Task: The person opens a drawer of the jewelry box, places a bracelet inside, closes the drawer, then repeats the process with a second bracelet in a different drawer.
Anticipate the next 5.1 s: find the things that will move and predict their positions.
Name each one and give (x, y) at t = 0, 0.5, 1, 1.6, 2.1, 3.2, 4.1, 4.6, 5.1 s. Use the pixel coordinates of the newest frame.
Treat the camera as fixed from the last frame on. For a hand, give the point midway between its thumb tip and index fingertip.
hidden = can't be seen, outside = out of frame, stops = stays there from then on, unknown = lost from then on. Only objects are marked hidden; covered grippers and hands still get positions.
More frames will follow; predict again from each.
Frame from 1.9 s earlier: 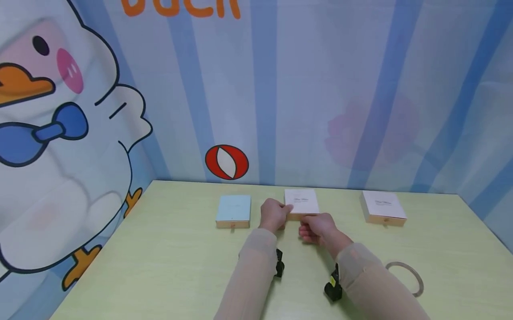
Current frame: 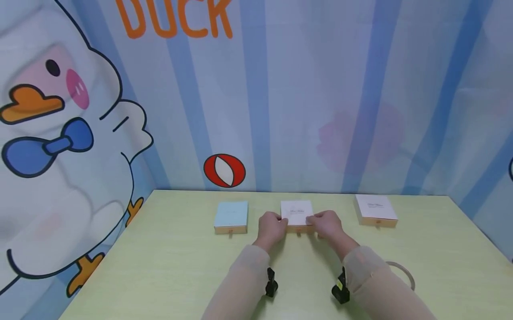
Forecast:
left hand: (282, 215) (281, 214) (288, 212) (305, 210) (322, 209) (342, 213) (361, 215) (366, 216) (359, 217)
right hand: (306, 215) (306, 215) (311, 214) (326, 211) (339, 209) (376, 205) (389, 209) (387, 210) (383, 212)

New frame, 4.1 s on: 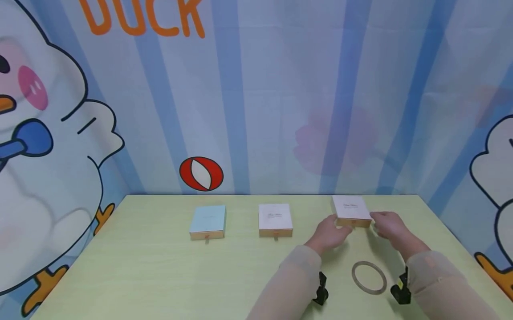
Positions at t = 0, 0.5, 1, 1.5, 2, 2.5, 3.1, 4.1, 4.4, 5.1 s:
white jewelry box with drawer: (352, 211) (351, 211) (348, 212) (344, 217) stops
left hand: (337, 215) (342, 216) (335, 217) (326, 223) (326, 221) stops
right hand: (364, 209) (362, 210) (358, 211) (355, 215) (353, 220) (344, 228) (340, 232) (343, 235) stops

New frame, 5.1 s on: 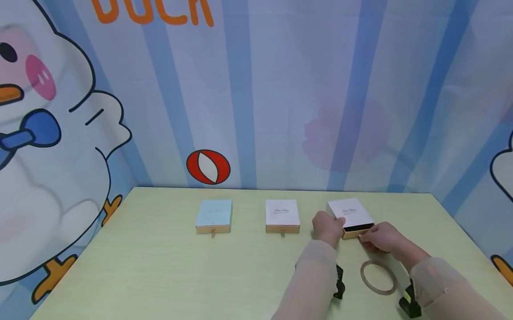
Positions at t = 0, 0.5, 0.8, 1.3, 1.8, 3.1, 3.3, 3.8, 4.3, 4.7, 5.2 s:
right hand: (354, 236) (354, 237) (355, 237) (355, 239) (356, 239) (358, 242) stops

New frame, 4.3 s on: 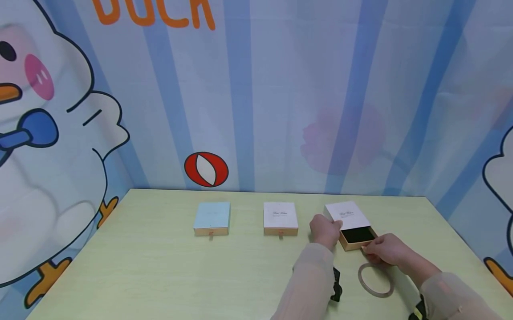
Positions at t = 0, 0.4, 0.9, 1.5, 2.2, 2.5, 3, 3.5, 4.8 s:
right hand: (355, 246) (356, 246) (357, 247) (358, 248) (359, 250) (359, 251) (366, 257) (370, 261) (372, 256)

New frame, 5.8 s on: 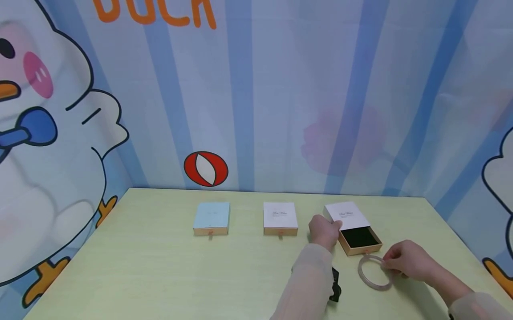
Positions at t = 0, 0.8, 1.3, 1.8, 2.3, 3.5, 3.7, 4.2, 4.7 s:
pale pink bangle bracelet: (376, 272) (378, 270) (380, 265) (380, 261) (379, 258) (375, 250) (374, 249) (371, 247) (369, 245)
right hand: (372, 256) (375, 253) (377, 249) (377, 247) (377, 245) (376, 244) (376, 243) (373, 242) (372, 240)

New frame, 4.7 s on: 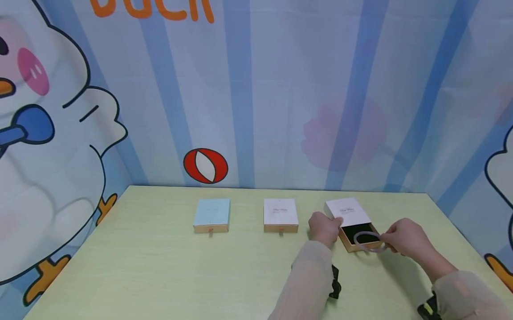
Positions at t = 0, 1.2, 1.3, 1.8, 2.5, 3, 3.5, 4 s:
pale pink bangle bracelet: (370, 242) (363, 236) (362, 236) (361, 234) stops
right hand: (374, 237) (365, 232) (365, 232) (365, 230) (361, 227) (360, 226) (362, 228) (365, 235)

